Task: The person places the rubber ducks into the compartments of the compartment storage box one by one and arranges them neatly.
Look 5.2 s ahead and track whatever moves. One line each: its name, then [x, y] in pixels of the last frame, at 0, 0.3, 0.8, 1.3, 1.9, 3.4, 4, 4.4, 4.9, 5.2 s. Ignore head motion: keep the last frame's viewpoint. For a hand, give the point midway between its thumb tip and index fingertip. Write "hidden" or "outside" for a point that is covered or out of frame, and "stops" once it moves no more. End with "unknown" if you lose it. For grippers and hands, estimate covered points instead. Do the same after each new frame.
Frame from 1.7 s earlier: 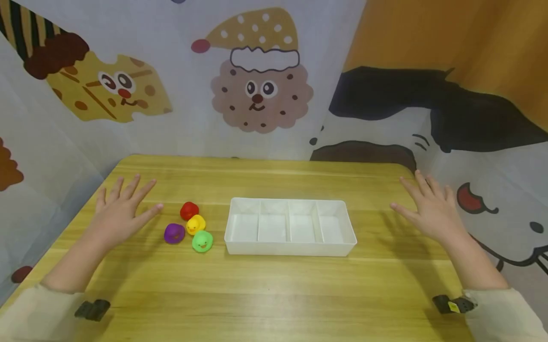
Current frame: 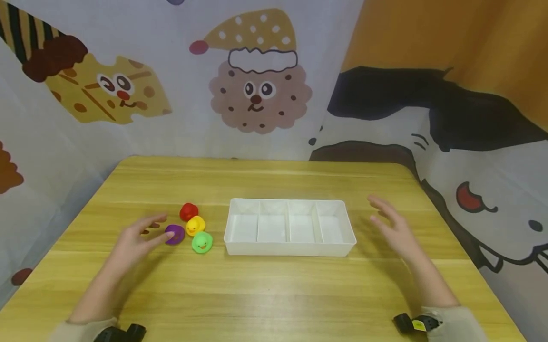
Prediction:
purple rubber duck: [175, 235] [175, 235] [175, 235] [174, 235] [176, 233] [224, 221] [254, 215] [271, 212] [288, 210] [300, 210]
left hand: [170, 225] [173, 229] [175, 231] [175, 233] [175, 229] [226, 219] [257, 212] [275, 209] [294, 208] [306, 208]
right hand: [372, 207] [364, 213] [357, 218] [352, 220] stops

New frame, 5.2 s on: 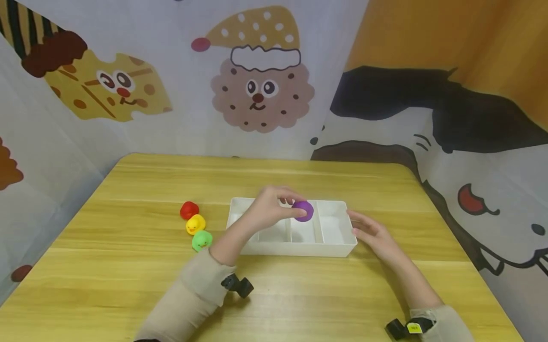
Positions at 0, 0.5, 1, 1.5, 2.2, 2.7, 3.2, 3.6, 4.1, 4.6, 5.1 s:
purple rubber duck: [302, 211] [317, 212] [328, 213] [331, 217] [329, 223] [330, 226] stops
left hand: [308, 209] [325, 210] [335, 211] [339, 214] [338, 221] [339, 225] [339, 225] [339, 226] [338, 219] [336, 215] [325, 225]

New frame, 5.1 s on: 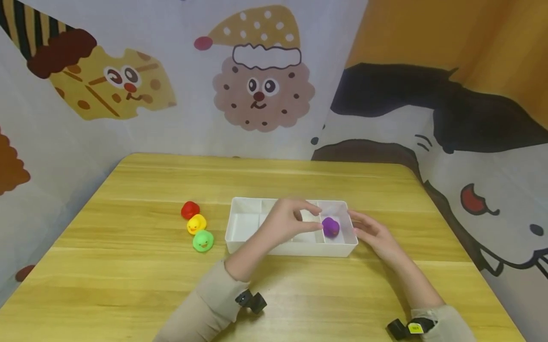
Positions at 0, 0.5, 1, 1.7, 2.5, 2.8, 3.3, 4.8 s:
green rubber duck: [203, 241] [203, 241] [203, 241] [203, 241] [203, 241] [201, 236] [202, 236] [217, 217]
left hand: [324, 220] [295, 223] [260, 222] [217, 227] [201, 233] [202, 237] [202, 238] [218, 217]

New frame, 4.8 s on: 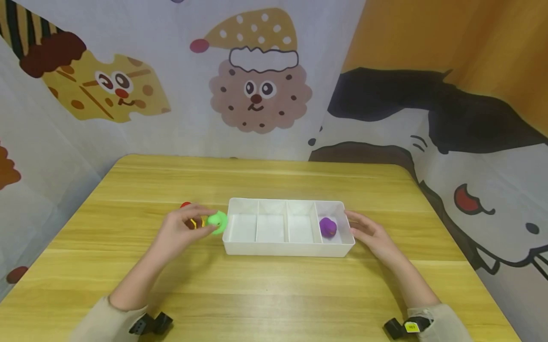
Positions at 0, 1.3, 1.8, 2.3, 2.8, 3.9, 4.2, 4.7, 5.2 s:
green rubber duck: [218, 223] [271, 217] [287, 215] [301, 218] [302, 222] [299, 227] stops
left hand: [217, 222] [274, 218] [292, 215] [306, 218] [308, 222] [306, 228] [306, 229] [305, 226] [300, 218]

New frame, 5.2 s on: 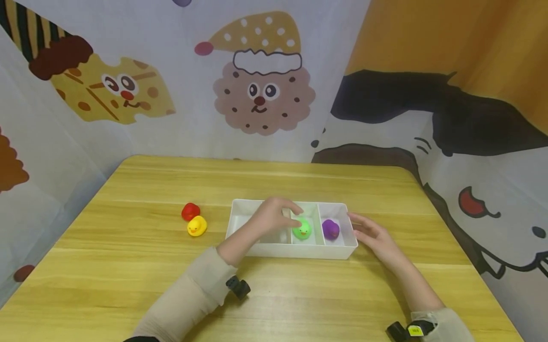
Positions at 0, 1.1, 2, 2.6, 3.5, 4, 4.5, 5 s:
left hand: [303, 220] [268, 219] [220, 224] [195, 222] [195, 226] [195, 225] [196, 222] [202, 220]

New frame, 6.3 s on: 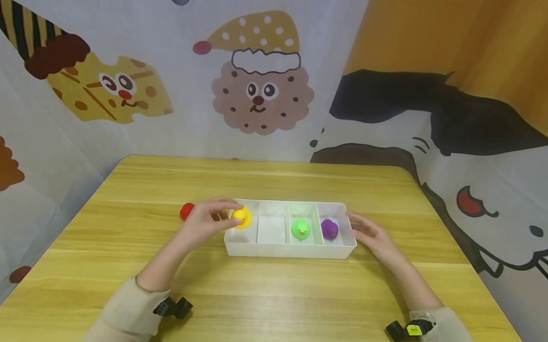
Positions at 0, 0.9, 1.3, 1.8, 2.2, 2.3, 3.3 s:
yellow rubber duck: [242, 218] [271, 219] [272, 222] [273, 225] [273, 226] stops
left hand: [243, 217] [273, 219] [276, 221] [277, 223] [277, 225] stops

